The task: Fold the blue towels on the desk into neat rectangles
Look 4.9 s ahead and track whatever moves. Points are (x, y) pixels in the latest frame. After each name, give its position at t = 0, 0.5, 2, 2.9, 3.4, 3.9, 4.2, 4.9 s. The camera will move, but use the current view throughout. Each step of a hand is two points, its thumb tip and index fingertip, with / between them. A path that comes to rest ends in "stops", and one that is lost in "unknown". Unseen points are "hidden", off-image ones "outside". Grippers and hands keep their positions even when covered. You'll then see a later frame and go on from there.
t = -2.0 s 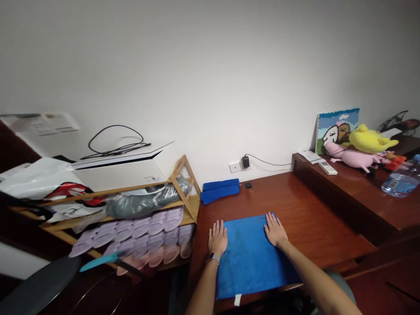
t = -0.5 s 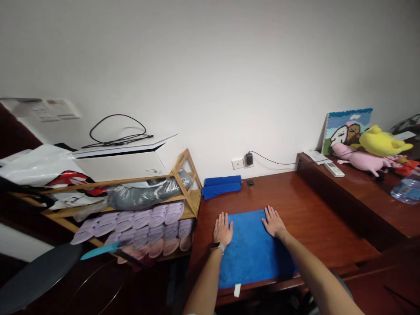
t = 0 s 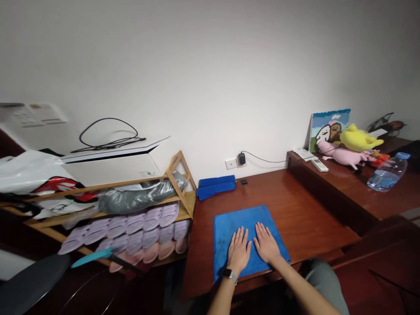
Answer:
left hand: (251, 243)/(248, 230) (225, 249)/(219, 235) (232, 250)/(225, 237) (255, 220)/(253, 211) (222, 222)/(219, 213) (223, 221)/(220, 212) (223, 221)/(220, 212) (258, 218)/(255, 209)
right hand: (254, 239)/(256, 226) (268, 237)/(270, 224) (257, 220)/(259, 211) (259, 216)/(260, 208) (258, 216)/(260, 207) (258, 215)/(259, 207) (254, 221)/(256, 211) (255, 220)/(254, 211)

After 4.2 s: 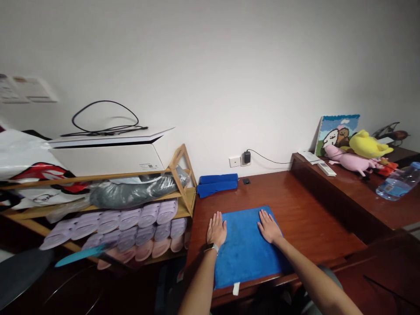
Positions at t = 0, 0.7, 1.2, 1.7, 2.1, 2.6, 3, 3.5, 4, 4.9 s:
left hand: (225, 221)/(222, 212) (262, 220)/(259, 210) (229, 226)/(224, 216) (253, 242)/(251, 228) (242, 245)/(237, 231) (243, 244)/(239, 230) (264, 245)/(260, 232) (233, 251)/(226, 237) (236, 239)/(232, 225) (259, 217)/(257, 208)
right hand: (257, 222)/(259, 212) (259, 221)/(257, 212) (258, 221)/(259, 211) (258, 222)/(258, 212) (260, 227)/(258, 215) (267, 239)/(268, 226) (266, 238)/(267, 225) (267, 239)/(268, 226) (263, 223)/(262, 214) unknown

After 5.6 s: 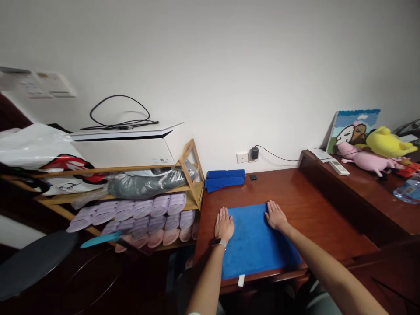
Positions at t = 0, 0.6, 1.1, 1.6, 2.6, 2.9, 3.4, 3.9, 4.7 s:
left hand: (229, 217)/(226, 208) (232, 216)/(228, 207) (262, 233)/(256, 221) (231, 240)/(225, 226) (238, 249)/(230, 234) (234, 251)/(227, 235) (234, 251)/(226, 235) (253, 226)/(249, 212) (229, 218)/(226, 208)
right hand: (264, 212)/(267, 203) (270, 225)/(271, 215) (270, 225)/(271, 214) (270, 231)/(270, 218) (270, 244)/(269, 229) (270, 245)/(269, 229) (265, 211)/(267, 203) stops

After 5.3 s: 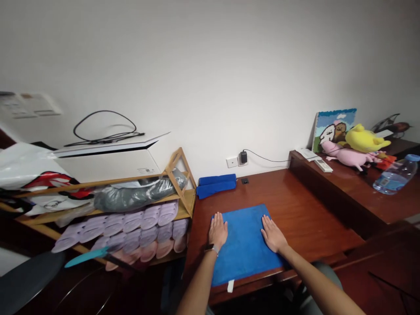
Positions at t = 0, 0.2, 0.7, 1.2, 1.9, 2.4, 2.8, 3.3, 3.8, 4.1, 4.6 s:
left hand: (226, 221)/(223, 212) (254, 225)/(251, 214) (222, 237)/(216, 227) (219, 238)/(215, 227) (237, 252)/(233, 237) (222, 257)/(217, 242) (221, 258)/(217, 243) (228, 247)/(224, 231) (235, 221)/(232, 211) (220, 223)/(217, 215) (220, 222)/(218, 213)
right hand: (260, 228)/(262, 217) (260, 228)/(262, 217) (261, 228)/(261, 216) (267, 247)/(267, 231) (266, 247)/(267, 231) (266, 248)/(268, 233) (260, 225)/(262, 215) (259, 218)/(260, 209) (259, 217)/(261, 208) (259, 217)/(261, 208) (262, 233)/(262, 220)

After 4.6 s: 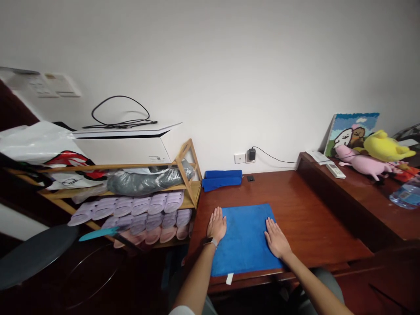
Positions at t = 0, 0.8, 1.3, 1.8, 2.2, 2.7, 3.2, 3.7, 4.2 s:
left hand: (223, 216)/(221, 206) (249, 233)/(247, 220) (225, 237)/(222, 224) (253, 245)/(250, 229) (245, 250)/(241, 234) (222, 254)/(217, 239) (228, 250)/(224, 235) (256, 230)/(254, 219) (223, 230)/(220, 219)
right hand: (264, 231)/(265, 219) (264, 231)/(265, 219) (263, 235)/(264, 221) (264, 242)/(264, 228) (264, 242)/(265, 228) (264, 237)/(266, 225) (266, 229)/(269, 218) stops

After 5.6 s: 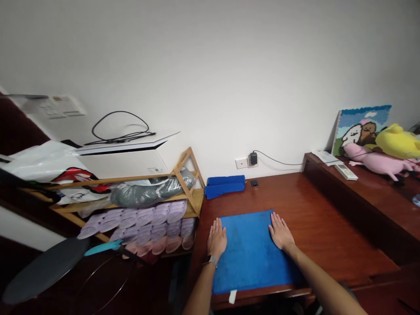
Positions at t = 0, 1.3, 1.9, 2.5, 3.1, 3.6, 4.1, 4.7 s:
blue square towel with white tag: (251, 249) (251, 249) (251, 249) (262, 247) (268, 243) (291, 209) (293, 190) (292, 191)
left hand: (224, 227)/(221, 216) (254, 221)/(252, 211) (217, 225)/(213, 218) (209, 229)/(208, 222) (208, 227)/(208, 221) (207, 228)/(208, 222) (206, 231)/(205, 224) (208, 232)/(208, 224)
right hand: (269, 225)/(271, 214) (267, 220)/(269, 210) (266, 221)/(269, 211) (277, 219)/(278, 209) (259, 241)/(263, 227) (282, 209)/(284, 201) (287, 193)/(288, 186) (260, 191)/(259, 190)

